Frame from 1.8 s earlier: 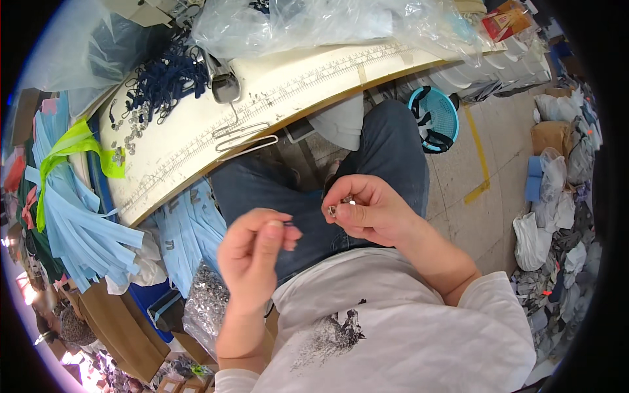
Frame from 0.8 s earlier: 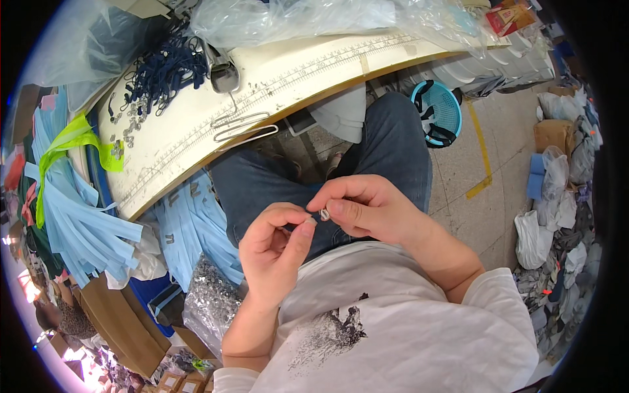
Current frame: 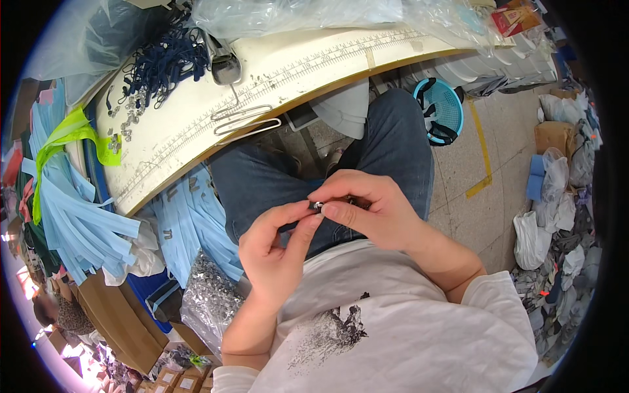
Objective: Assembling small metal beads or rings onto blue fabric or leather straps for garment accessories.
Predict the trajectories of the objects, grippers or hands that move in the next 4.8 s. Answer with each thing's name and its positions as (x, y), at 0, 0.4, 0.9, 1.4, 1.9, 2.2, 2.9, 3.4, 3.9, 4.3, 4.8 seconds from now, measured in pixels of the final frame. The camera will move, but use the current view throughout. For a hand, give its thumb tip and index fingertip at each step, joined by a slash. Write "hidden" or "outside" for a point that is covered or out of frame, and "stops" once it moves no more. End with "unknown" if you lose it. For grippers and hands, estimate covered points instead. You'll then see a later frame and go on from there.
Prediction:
navy zipper pull cord: (312, 207) (317, 212) (322, 214) (312, 239) (319, 236) (316, 229) (324, 224) (319, 221) (324, 202) (332, 204) (326, 183)
small metal zipper slider: (317, 205) (322, 212) (323, 212) (314, 230) (313, 236) (311, 233) (312, 226) (313, 222) (311, 217) (317, 212) (309, 198)
handful of metal zipper sliders: (352, 200) (359, 204) (358, 201) (355, 204) (363, 219) (360, 214) (364, 208) (357, 204) hidden hidden hidden
left hand: (313, 218)/(305, 206) (317, 226)/(305, 214) (320, 223)/(317, 216) (316, 235)/(306, 231) (318, 240)/(314, 230) (319, 238)/(311, 229) (320, 234)/(316, 224) (321, 230)/(310, 215) (314, 223)/(307, 209) (314, 219)/(310, 202) (306, 217)/(293, 191)
right hand: (329, 210)/(317, 201) (331, 218)/(325, 205) (333, 218)/(327, 211) (334, 212)/(328, 210) (335, 236)/(332, 227) (329, 231)/(327, 223) (336, 226)/(333, 213) (330, 219)/(327, 214) (345, 181)/(336, 189) (345, 184)/(338, 191) (356, 156)/(340, 164)

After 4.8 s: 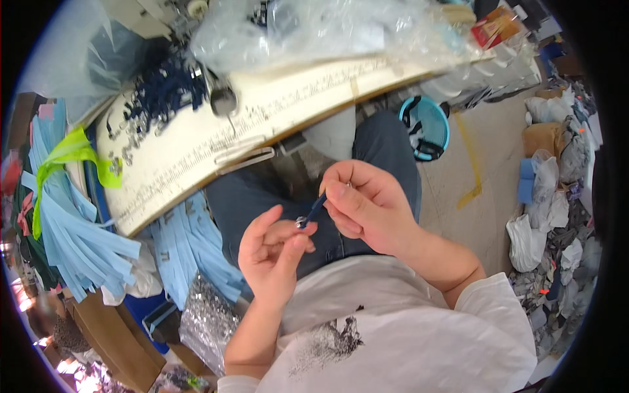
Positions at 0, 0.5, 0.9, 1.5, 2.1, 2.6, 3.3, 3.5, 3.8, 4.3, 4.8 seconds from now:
navy zipper pull cord: hidden hidden hidden (181, 139) (165, 199) (297, 230) (306, 230) (307, 230) (308, 229) (303, 223) (301, 226)
small metal zipper slider: hidden hidden hidden (330, 211) (332, 212) (321, 216) (315, 225) (314, 223) (311, 223) (307, 222) (304, 223)
left hand: (299, 239)/(286, 216) (237, 223)/(234, 209) (195, 115)/(188, 114) (187, 154)/(180, 145) (171, 212)/(169, 195) (292, 239)/(297, 229) (301, 236)/(301, 235) (301, 237)/(299, 235) (301, 236)/(300, 234) stops
right hand: (341, 183)/(327, 190) (357, 21)/(325, 18) (342, 197)/(333, 205) (336, 203)/(325, 206) (340, 206)/(328, 209) (331, 209)/(312, 213) (324, 219)/(310, 217) (324, 217)/(309, 215) (321, 218)/(309, 215) (315, 226)/(306, 215) (314, 228)/(305, 217)

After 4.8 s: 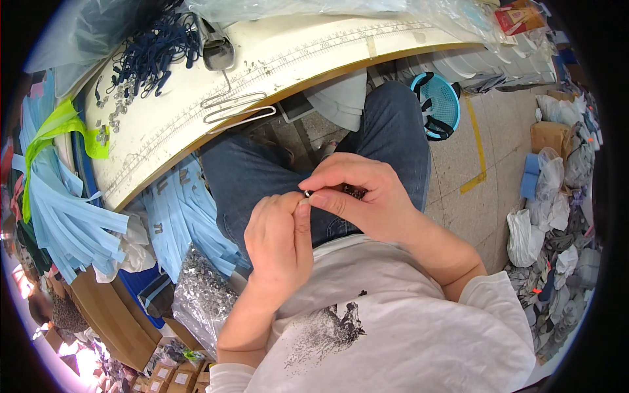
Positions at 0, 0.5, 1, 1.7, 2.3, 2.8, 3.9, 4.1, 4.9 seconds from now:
navy zipper pull cord: (304, 197) (311, 200) (305, 215) (310, 212) (314, 199) (319, 189) (301, 195) (299, 21) hidden
small metal zipper slider: (308, 194) (313, 197) (299, 213) (304, 217) (306, 204) (311, 208) (296, 217) (293, 39) hidden
left hand: (304, 204)/(302, 201) (310, 211)/(303, 195) (309, 216)/(290, 205) (315, 219)/(306, 208) (307, 215)/(301, 199) (312, 219)/(304, 206) (307, 223)/(292, 214) (289, 210)/(266, 184) (127, 113)/(120, 106)
right hand: (318, 200)/(309, 188) (324, 194)/(314, 190) (328, 201)/(325, 192) (318, 210)/(318, 198) (321, 206)/(320, 194) (338, 166)/(335, 171) (319, 159)/(316, 165) outside/(318, 3) (372, 142)/(356, 147)

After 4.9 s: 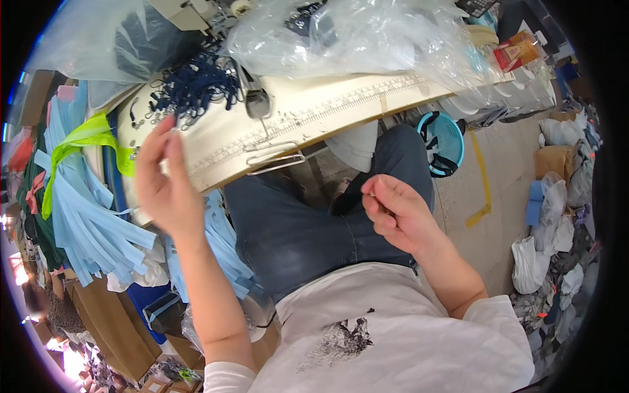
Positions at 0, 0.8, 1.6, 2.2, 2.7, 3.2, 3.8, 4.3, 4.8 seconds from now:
navy zipper pull cord: hidden (313, 234) (328, 239) (325, 242) (321, 241) (329, 244) (330, 233) (331, 229) (333, 224)
small metal zipper slider: (372, 195) (348, 218) (334, 236) (330, 240) (326, 236) (323, 247) hidden hidden (327, 229)
handful of metal zipper sliders: hidden (380, 238) (360, 224) (363, 229) (364, 227) (364, 226) (370, 228) (366, 216) (363, 212)
left hand: (171, 142)/(165, 134) (312, 244)/(311, 232) (325, 253)/(321, 243) (327, 250)/(319, 244) (327, 241)/(320, 233) (330, 251)/(323, 241) (327, 246)/(324, 235) (328, 240)/(326, 232) (326, 241)/(320, 228)
right hand: (382, 183)/(368, 188) (356, 212)/(339, 213) (339, 233)/(329, 230) (335, 240)/(325, 232) (339, 218)/(336, 220) (339, 241)/(335, 231) (339, 231)/(342, 222) (339, 229)/(343, 219) (339, 230)/(338, 220)

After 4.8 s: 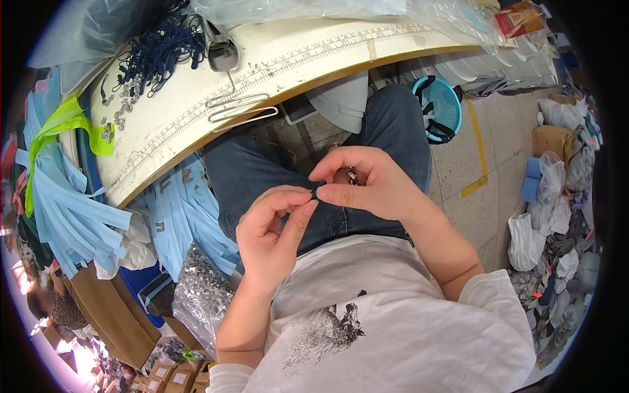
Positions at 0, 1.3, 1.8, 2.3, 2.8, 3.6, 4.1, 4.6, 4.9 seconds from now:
navy zipper pull cord: hidden hidden hidden (156, 97) (181, 127) (256, 208) (287, 219) (263, 198) (281, 200)
small metal zipper slider: (312, 196) (297, 220) hidden hidden hidden hidden hidden hidden hidden
small metal zipper slider: hidden hidden hidden (351, 170) (338, 169) (340, 187) (331, 190) (322, 192) (323, 192)
left hand: (311, 209)/(304, 194) (308, 233)/(293, 214) (244, 188)/(236, 173) (171, 88)/(160, 85) (165, 104)/(159, 103) (231, 221)/(234, 217) (279, 206)/(276, 203) (272, 201)/(272, 181) (281, 205)/(291, 199)
right hand: (325, 197)/(323, 185) (324, 155)/(320, 171) outside (359, 156)/(347, 164) (349, 160)/(337, 167) (347, 169)/(340, 187) (318, 205)/(306, 210) (330, 192)/(311, 192) (333, 192)/(325, 186)

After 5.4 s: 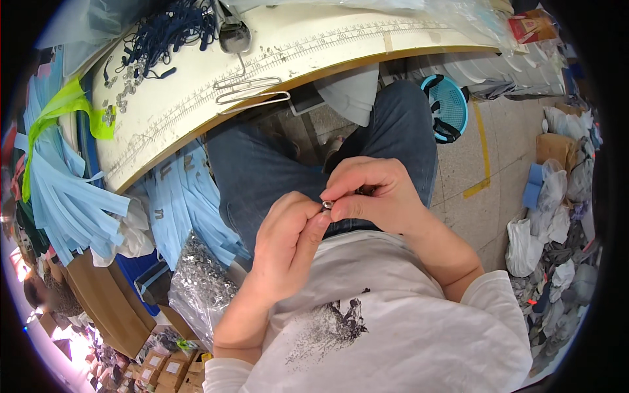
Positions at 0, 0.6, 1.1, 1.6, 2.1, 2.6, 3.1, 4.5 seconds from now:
navy zipper pull cord: (322, 209) (321, 215) (318, 208) (324, 206) (317, 200) (324, 192) (311, 210) (318, 195)
small metal zipper slider: (327, 204) (323, 209) (322, 200) (328, 203) (321, 197) (324, 194) (312, 202) (308, 198)
left hand: (324, 218)/(320, 215) (310, 216)/(317, 225) (305, 206)/(314, 212) (321, 216)/(322, 212) (317, 209)/(316, 206) (320, 202)/(314, 189) (317, 210)/(308, 201) (317, 206)/(309, 187)
right hand: (333, 213)/(327, 199) (332, 218)/(328, 204) (326, 214)/(329, 194) (333, 215)/(330, 196) (330, 209)/(327, 193) (334, 186)/(333, 181) (330, 213)/(328, 204) (333, 198)/(333, 194)

